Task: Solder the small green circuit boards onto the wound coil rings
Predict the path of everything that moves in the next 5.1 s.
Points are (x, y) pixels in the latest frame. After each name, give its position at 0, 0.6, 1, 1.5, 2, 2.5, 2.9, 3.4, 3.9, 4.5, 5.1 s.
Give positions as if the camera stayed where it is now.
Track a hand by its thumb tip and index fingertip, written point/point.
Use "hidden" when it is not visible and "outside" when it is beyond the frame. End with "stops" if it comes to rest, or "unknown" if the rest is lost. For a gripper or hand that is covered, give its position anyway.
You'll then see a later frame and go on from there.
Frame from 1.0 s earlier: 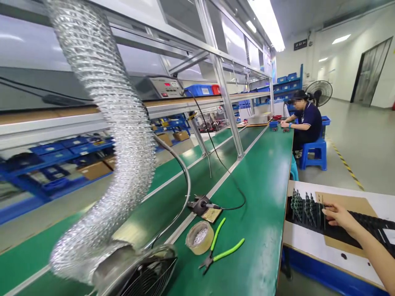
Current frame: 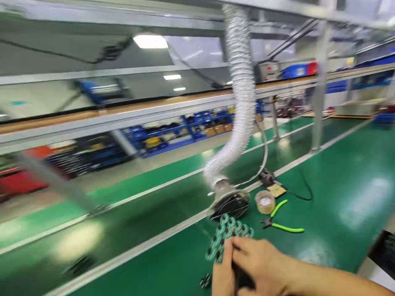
panel of small green circuit boards: (228, 237) (229, 266) (231, 260) (233, 259) (230, 254) (233, 256) (229, 257) (229, 256) (229, 256) (231, 256) (233, 279)
strip of small green circuit boards: hidden (245, 244) (242, 234) (239, 236) (238, 234) (242, 236) (239, 240) stops
black round disc fixture: (256, 264) (256, 264) (256, 264) (256, 264) (256, 264) (256, 264) (256, 264) (256, 266) (259, 258) (267, 271) (264, 254)
left hand: (228, 241)/(230, 237) (229, 258)/(233, 245) (235, 251)/(235, 250) (237, 248)/(238, 249) (237, 246)/(238, 245) (235, 241)/(237, 244) (233, 244)/(234, 242) (232, 245)/(234, 244) (232, 244)/(234, 242) (232, 244)/(235, 239) (232, 271)/(226, 244)
right hand: (237, 275)/(227, 257) (240, 221)/(241, 239) (238, 222)/(241, 229) (237, 230)/(240, 235) (236, 232)/(238, 237) (235, 239)/(238, 238) (244, 245)/(238, 235) (257, 273)/(251, 264) (262, 261)/(266, 265) (270, 277)/(275, 283) (265, 253)/(269, 247)

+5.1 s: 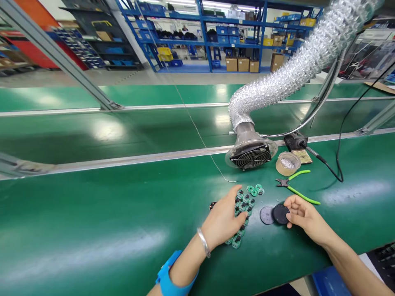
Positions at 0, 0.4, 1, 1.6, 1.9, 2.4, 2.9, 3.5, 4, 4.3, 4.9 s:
panel of small green circuit boards: (241, 215) (247, 229) (229, 228) (229, 228) (244, 235) (237, 236) (251, 207) (245, 202) (242, 197) (242, 196) (240, 193)
black round disc fixture: (281, 214) (276, 220) (269, 218) stops
left hand: (244, 213)/(240, 188) (254, 215)/(256, 206) (262, 221)/(265, 216) (262, 220)/(266, 209) (256, 219)/(258, 204) (245, 226)/(237, 213) (256, 199)/(253, 199) (259, 203)/(252, 197) (253, 201)/(248, 198) (253, 202)/(249, 199) (253, 196)/(249, 197)
right hand: (284, 215)/(286, 209) (280, 227)/(279, 212) (276, 217)/(272, 213) (274, 213)/(266, 210) (271, 222)/(265, 212) (256, 192)/(253, 190) (259, 190)/(262, 203) (268, 172)/(261, 180) (267, 175)/(260, 180) (259, 185)/(259, 192) (260, 190)/(254, 192)

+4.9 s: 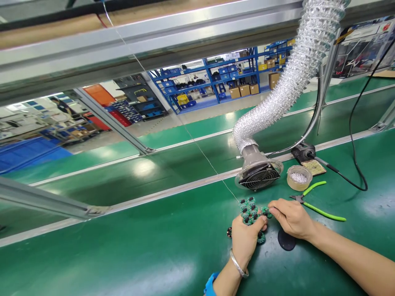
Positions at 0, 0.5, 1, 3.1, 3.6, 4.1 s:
left hand: (267, 216)/(263, 218) (270, 214)/(267, 219) (258, 205)/(260, 209) unknown

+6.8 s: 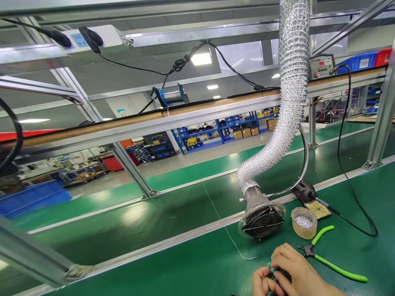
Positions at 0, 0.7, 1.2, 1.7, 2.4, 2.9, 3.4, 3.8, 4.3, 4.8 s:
right hand: (281, 272)/(273, 273) (277, 274)/(278, 278) (281, 269)/(277, 271) (298, 283)/(283, 256) (289, 266)/(286, 262) outside outside outside outside outside

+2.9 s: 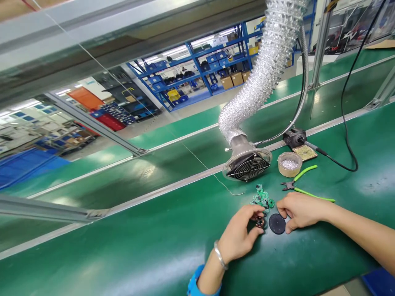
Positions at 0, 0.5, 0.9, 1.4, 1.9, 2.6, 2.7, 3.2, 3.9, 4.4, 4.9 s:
wound coil ring: (259, 220) (278, 221) (277, 222) (276, 223) hidden hidden hidden hidden hidden hidden (279, 224)
green-handled cutters: (301, 183) (301, 183) (301, 183) (301, 183) (301, 183) (300, 185) (301, 186) (300, 186) (302, 216) (301, 216) (297, 210)
left hand: (259, 230)/(265, 213) (272, 229)/(287, 219) (274, 228)/(283, 223) (262, 217)/(263, 223) (276, 228)/(278, 226) (284, 229)/(284, 225) (286, 227)/(285, 225) (285, 224)/(283, 227) (284, 223)/(284, 226) (284, 223)/(284, 226) (282, 223)/(279, 224)
right hand: (290, 232)/(286, 220) (288, 231)/(287, 220) (289, 231)/(287, 219) (283, 228)/(280, 225) (276, 225)/(280, 231) (300, 197)/(295, 178) (300, 195)/(294, 178) (301, 188)/(301, 183) (302, 220)/(297, 214) (302, 221)/(298, 216) (298, 215)/(293, 210)

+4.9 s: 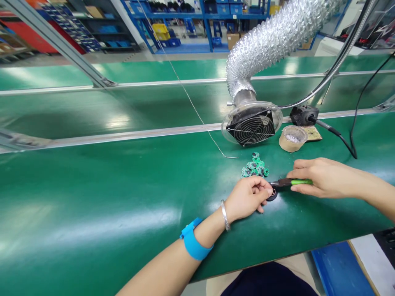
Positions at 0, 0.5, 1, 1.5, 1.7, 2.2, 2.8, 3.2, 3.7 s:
green-handled cutters: (294, 183) (292, 183) (294, 177) (291, 183) (289, 184) (310, 172) (324, 168) stops
black soldering iron: (328, 127) (328, 127) (328, 127) (328, 127) (328, 127) (328, 127) (328, 127) (334, 129) (338, 129)
left hand: (273, 193)/(270, 193) (274, 193)/(270, 194) (272, 190)/(268, 192) (273, 190)/(267, 191) (272, 189)/(267, 191) (269, 190)/(268, 191) (272, 201)/(275, 191) (266, 199)/(271, 191) (265, 199)/(270, 191)
right hand: (294, 187)/(287, 183) (293, 188)/(288, 186) (293, 182)/(289, 177) (291, 186)/(284, 180) (290, 188)/(285, 185) (307, 176)/(303, 171) (313, 138)/(323, 130) (320, 121)/(319, 121) (322, 126)/(326, 123)

